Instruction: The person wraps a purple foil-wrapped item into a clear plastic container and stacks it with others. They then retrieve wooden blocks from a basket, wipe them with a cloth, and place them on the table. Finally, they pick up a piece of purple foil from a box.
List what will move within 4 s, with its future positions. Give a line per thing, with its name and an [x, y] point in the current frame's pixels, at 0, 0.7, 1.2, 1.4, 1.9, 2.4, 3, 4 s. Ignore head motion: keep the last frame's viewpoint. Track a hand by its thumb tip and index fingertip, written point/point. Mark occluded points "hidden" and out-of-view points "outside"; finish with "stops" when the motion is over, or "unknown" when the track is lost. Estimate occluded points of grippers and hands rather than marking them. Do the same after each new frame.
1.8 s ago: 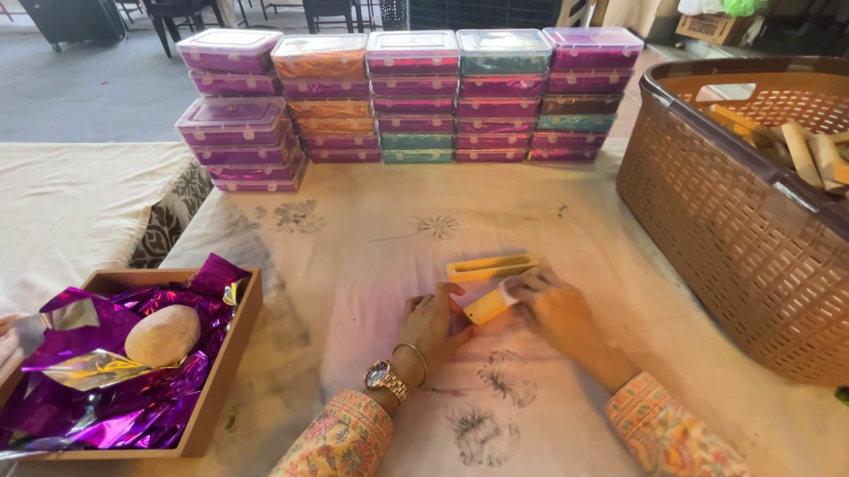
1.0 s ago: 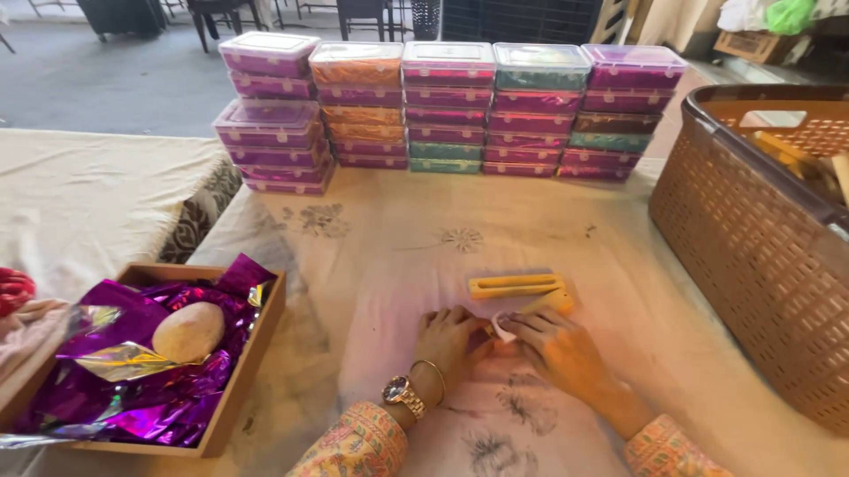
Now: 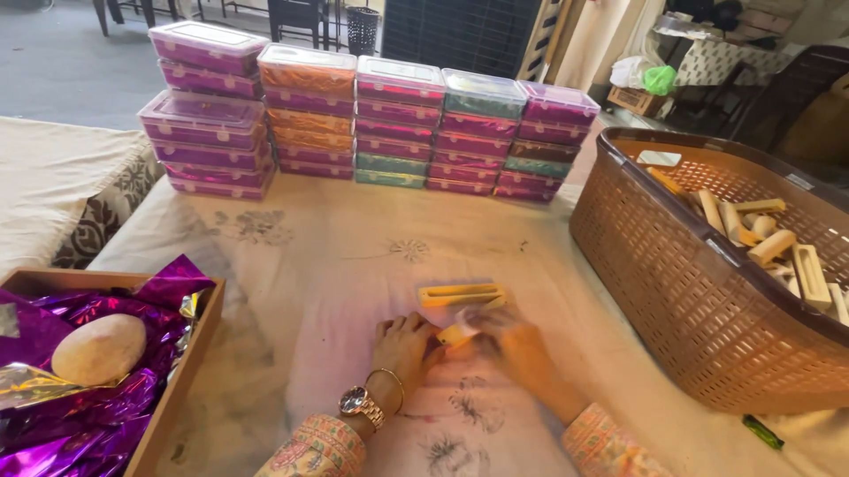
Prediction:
small pale pink cloth: [470, 321] [446, 337] [443, 334] [493, 302] [505, 302] [460, 332] [448, 340] [454, 333]
left hand: [442, 350]/[436, 334] [442, 356]/[435, 320] [433, 346]/[436, 311] [433, 349]/[437, 311] [425, 344]/[444, 317] [440, 351]/[441, 312] [436, 355]/[433, 314] [439, 354]/[431, 310]
right hand: [480, 338]/[468, 319] [467, 352]/[451, 332] [467, 352]/[453, 334] [497, 320]/[491, 304] [507, 321]/[499, 303] [464, 349]/[459, 335] [462, 353]/[451, 339] [475, 343]/[457, 331]

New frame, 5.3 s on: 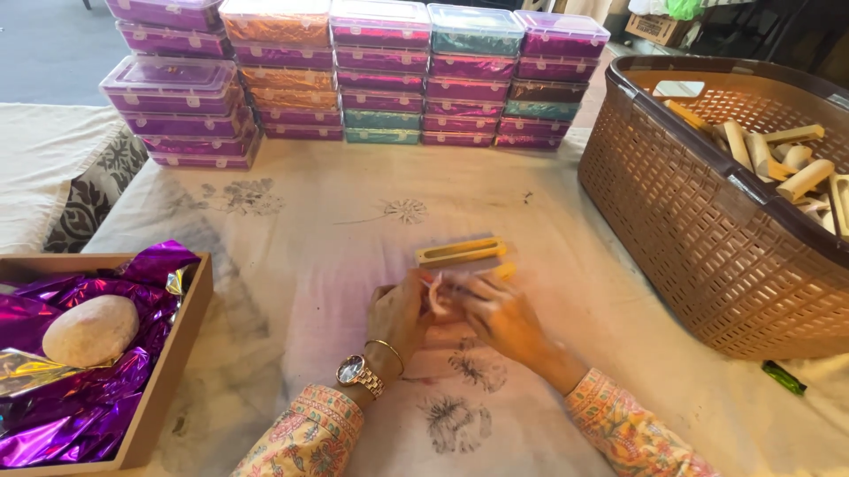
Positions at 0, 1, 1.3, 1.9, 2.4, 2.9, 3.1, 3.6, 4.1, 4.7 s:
slotted wooden block: [474, 282] [469, 283] [471, 290] [446, 293] [400, 213] [406, 230] stops
slotted wooden block: [460, 252] [460, 252] [460, 252] [460, 252] [460, 252] [469, 248] [485, 252] [489, 265] [497, 267] [488, 271]
small pale pink cloth: [439, 295] [503, 260] [447, 292] [460, 286] [497, 252] [486, 288] [504, 278] [511, 246] [476, 278] [508, 261]
left hand: [435, 304]/[428, 282] [438, 303]/[438, 291] [435, 311]/[428, 282] [435, 309]/[425, 276] [376, 234]/[366, 219] [427, 265]/[432, 248] [446, 269]/[447, 257] [466, 288]/[460, 273] [465, 294]/[459, 256] [468, 297]/[461, 259]
right hand: [469, 308]/[450, 291] [517, 268]/[509, 259] [474, 306]/[462, 297] [483, 293]/[467, 289] [511, 264]/[500, 256] [500, 295]/[490, 288] [513, 283]/[503, 276] [525, 257]/[518, 249] [499, 293]/[485, 281] [512, 273]/[506, 262]

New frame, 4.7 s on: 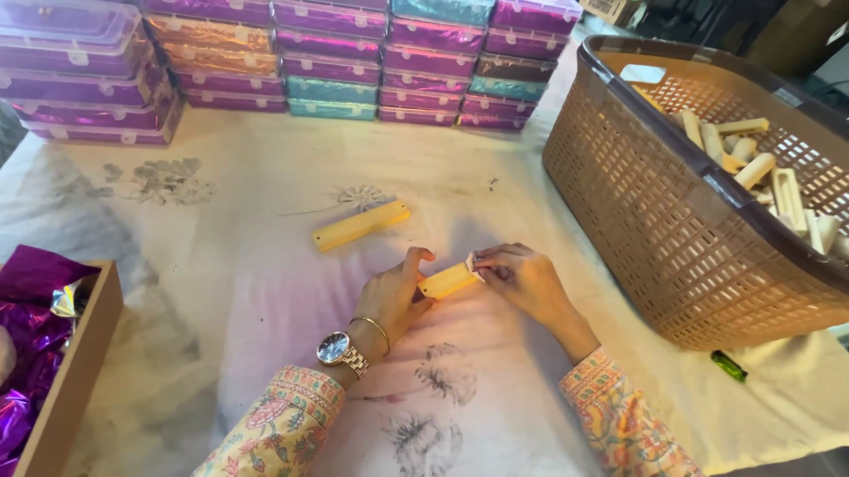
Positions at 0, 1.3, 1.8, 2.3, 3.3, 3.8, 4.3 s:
slotted wooden block: [455, 277] [466, 277] [466, 277] [471, 278] stops
small pale pink cloth: [476, 265] [446, 287] [447, 288] [443, 293] [482, 272] [448, 271] [429, 296]
right hand: [480, 278]/[474, 266] [466, 299]/[445, 283] [462, 299]/[448, 286] [458, 300]/[448, 289] [477, 286]/[471, 275] [465, 284]/[456, 267] [447, 306]/[437, 289]

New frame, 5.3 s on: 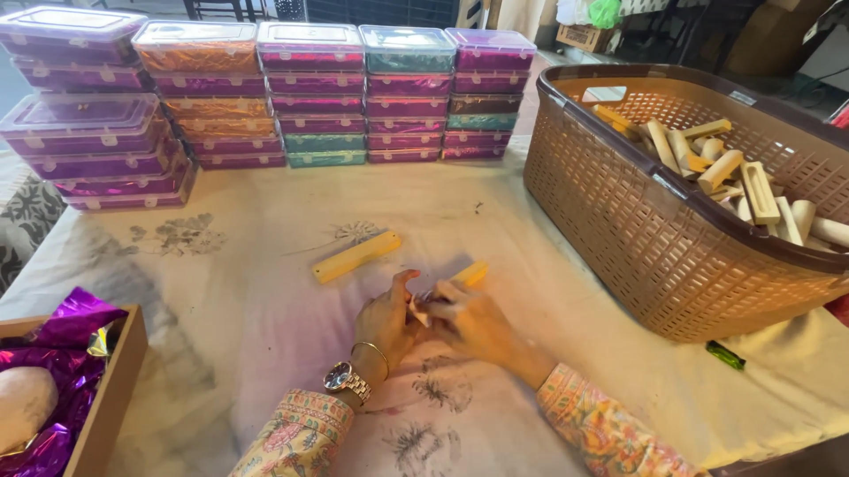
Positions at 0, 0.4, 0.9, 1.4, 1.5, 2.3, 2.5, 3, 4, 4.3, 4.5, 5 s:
small pale pink cloth: [421, 310] [453, 284] [490, 258] [476, 284] [461, 295] [462, 291] [481, 285] [460, 262] [474, 268] [437, 298] [476, 270] [440, 295]
left hand: [419, 319]/[413, 274] [420, 319]/[414, 274] [417, 315]/[420, 284] [433, 328]/[431, 288] [433, 329]/[428, 283] [433, 329]/[428, 281] [434, 330]/[431, 293] [423, 317]/[418, 290] [419, 319]/[410, 274] [415, 320]/[410, 273] [417, 319]/[411, 275] [430, 324]/[421, 303]
right hand: [438, 319]/[427, 301] [448, 304]/[440, 287] [495, 263]/[488, 254] [476, 287]/[478, 281] [460, 300]/[463, 293] [467, 309]/[463, 298] [484, 292]/[481, 284] [468, 274]/[455, 258] [470, 281]/[466, 270] [444, 308]/[435, 295] [472, 280]/[469, 271] [444, 301]/[440, 289]

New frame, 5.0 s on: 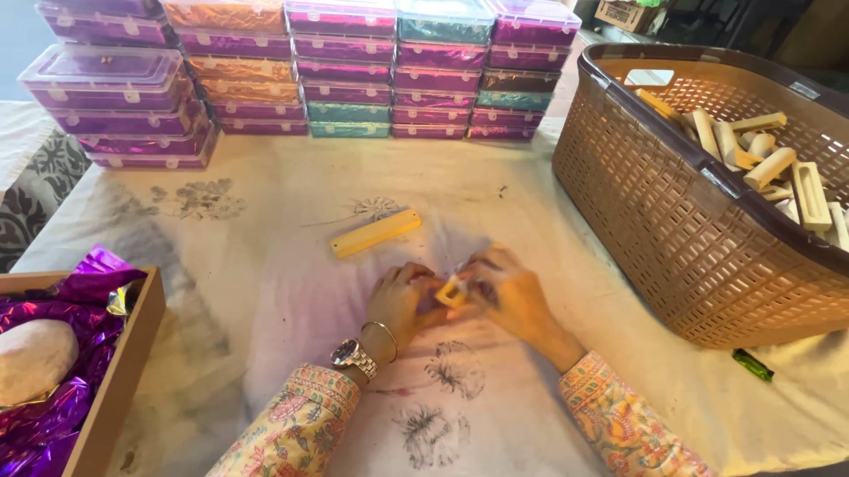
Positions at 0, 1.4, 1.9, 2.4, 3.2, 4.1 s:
small pale pink cloth: [460, 281] [453, 257] [466, 254] [489, 241] [409, 287] [484, 257]
left hand: [447, 309]/[439, 288] [429, 294]/[426, 257] [433, 288]/[434, 275] [430, 286]/[432, 273] [430, 296]/[421, 249] [432, 298]/[423, 265]
right hand: [464, 288]/[460, 275] [470, 279]/[453, 262] [476, 279]/[467, 264] [500, 260]/[489, 241] [446, 301]/[432, 282] [491, 273]/[481, 259]

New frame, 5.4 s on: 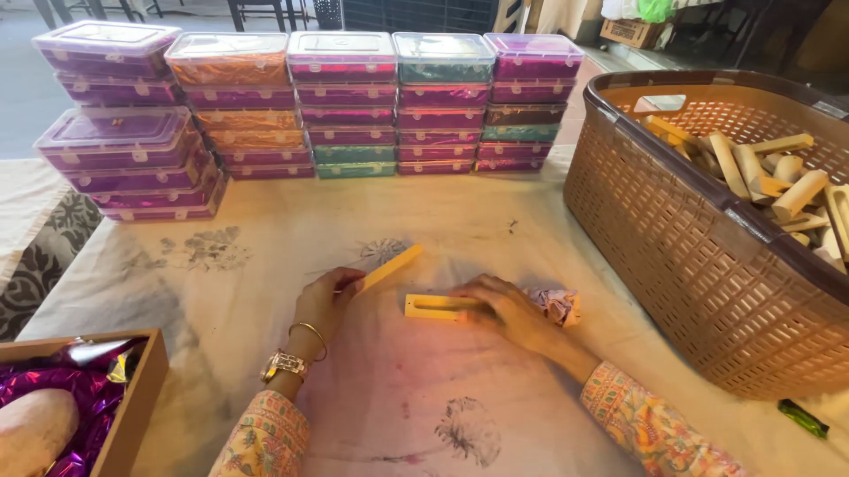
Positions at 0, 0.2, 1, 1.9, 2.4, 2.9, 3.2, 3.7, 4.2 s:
slotted wooden block: [387, 269] [396, 280] [456, 294] [455, 301] outside stops
slotted wooden block: [448, 307] [446, 312] [458, 305] [455, 316] outside stops
left hand: [357, 284]/[359, 277] [355, 279]/[361, 275] [415, 314]/[421, 288] [413, 323]/[405, 276] [240, 335]/[214, 309] outside outside [21, 417]/outside outside
right hand: [462, 320]/[453, 293] [455, 323]/[447, 293] [473, 310]/[471, 287] [490, 321]/[477, 283] [455, 370]/[442, 319] unknown

